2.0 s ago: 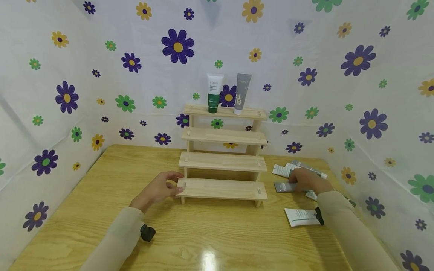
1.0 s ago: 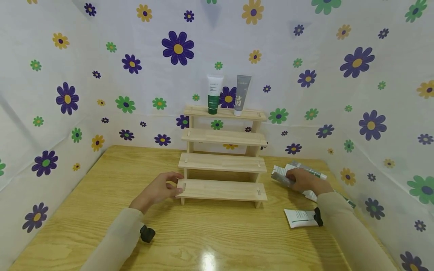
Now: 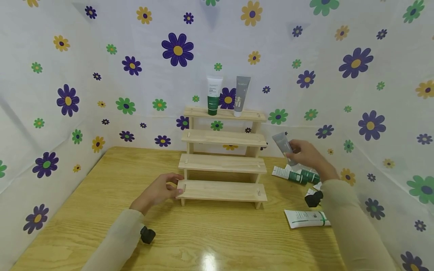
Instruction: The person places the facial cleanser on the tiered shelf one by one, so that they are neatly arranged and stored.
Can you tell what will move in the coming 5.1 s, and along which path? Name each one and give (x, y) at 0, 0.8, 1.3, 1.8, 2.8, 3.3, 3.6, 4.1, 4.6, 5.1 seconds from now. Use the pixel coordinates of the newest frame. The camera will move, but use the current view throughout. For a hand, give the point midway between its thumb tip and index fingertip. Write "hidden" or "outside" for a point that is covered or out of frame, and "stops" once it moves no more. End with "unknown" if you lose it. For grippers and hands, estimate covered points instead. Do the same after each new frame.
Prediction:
gray cleanser tube with white cap: (285, 148) (274, 132) (260, 127) (245, 123) (222, 117) (215, 117) stops
right hand: (283, 151) (273, 133) (259, 126) (245, 122) (223, 118) (217, 118) (215, 120) (214, 120) (213, 122) (234, 126)

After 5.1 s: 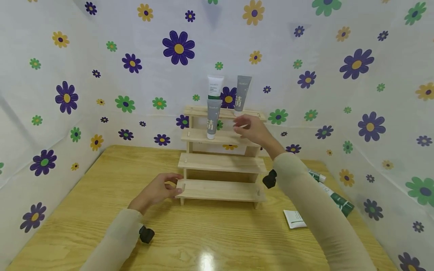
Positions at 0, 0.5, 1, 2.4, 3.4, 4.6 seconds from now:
white and green cleanser tube: (294, 177) (294, 177) (294, 177) (288, 176) (288, 175) (283, 143)
right hand: (234, 126) (265, 139) (279, 162) (287, 175) (289, 172) (286, 140)

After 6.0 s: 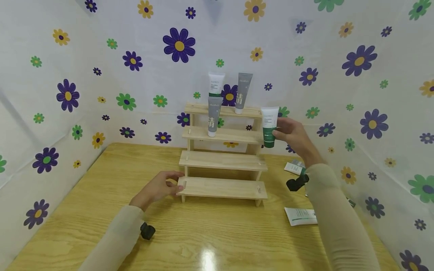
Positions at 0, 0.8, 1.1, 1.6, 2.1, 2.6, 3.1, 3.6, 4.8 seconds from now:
white and green cleanser tube: (269, 127) (258, 128) (254, 128) (248, 124) (243, 122) (241, 121) stops
right hand: (271, 127) (261, 127) (257, 126) (252, 123) (246, 120) (244, 120) (244, 120) (244, 120) (242, 124)

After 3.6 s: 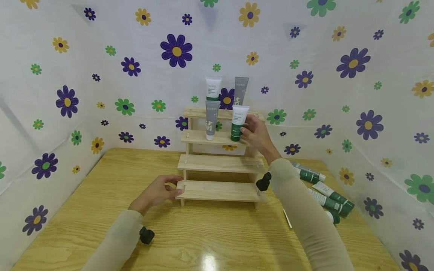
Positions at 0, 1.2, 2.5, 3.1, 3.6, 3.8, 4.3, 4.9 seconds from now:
large white tube with green cap: (329, 218) (329, 218) (329, 218) (329, 218) (329, 218) (329, 218) (311, 218) (312, 218)
right hand: (242, 123) (240, 127) (271, 136) (291, 163) (302, 186) (305, 196) (308, 211) (306, 214)

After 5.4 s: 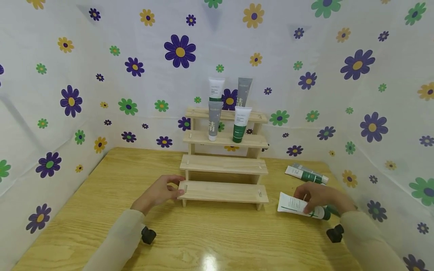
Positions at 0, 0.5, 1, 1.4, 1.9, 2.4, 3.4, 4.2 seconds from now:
large white tube with green cap: (304, 207) (297, 192) (288, 173) (272, 160) (258, 153) (248, 149) (215, 144) (203, 144)
right hand: (298, 205) (293, 190) (284, 170) (271, 158) (258, 151) (249, 146) (217, 142) (207, 143)

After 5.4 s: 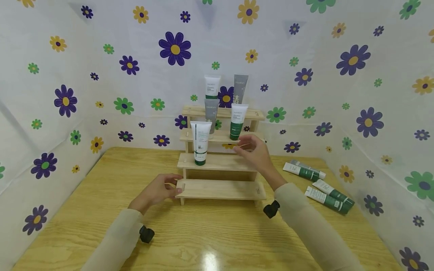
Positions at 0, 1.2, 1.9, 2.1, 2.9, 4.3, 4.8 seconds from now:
white and green cleanser tube: (325, 199) (325, 199) (323, 198) (322, 198) (320, 194) (276, 162) (264, 153)
right hand: (237, 143) (305, 177) (317, 192) (317, 193) (316, 187) (278, 154) (271, 145)

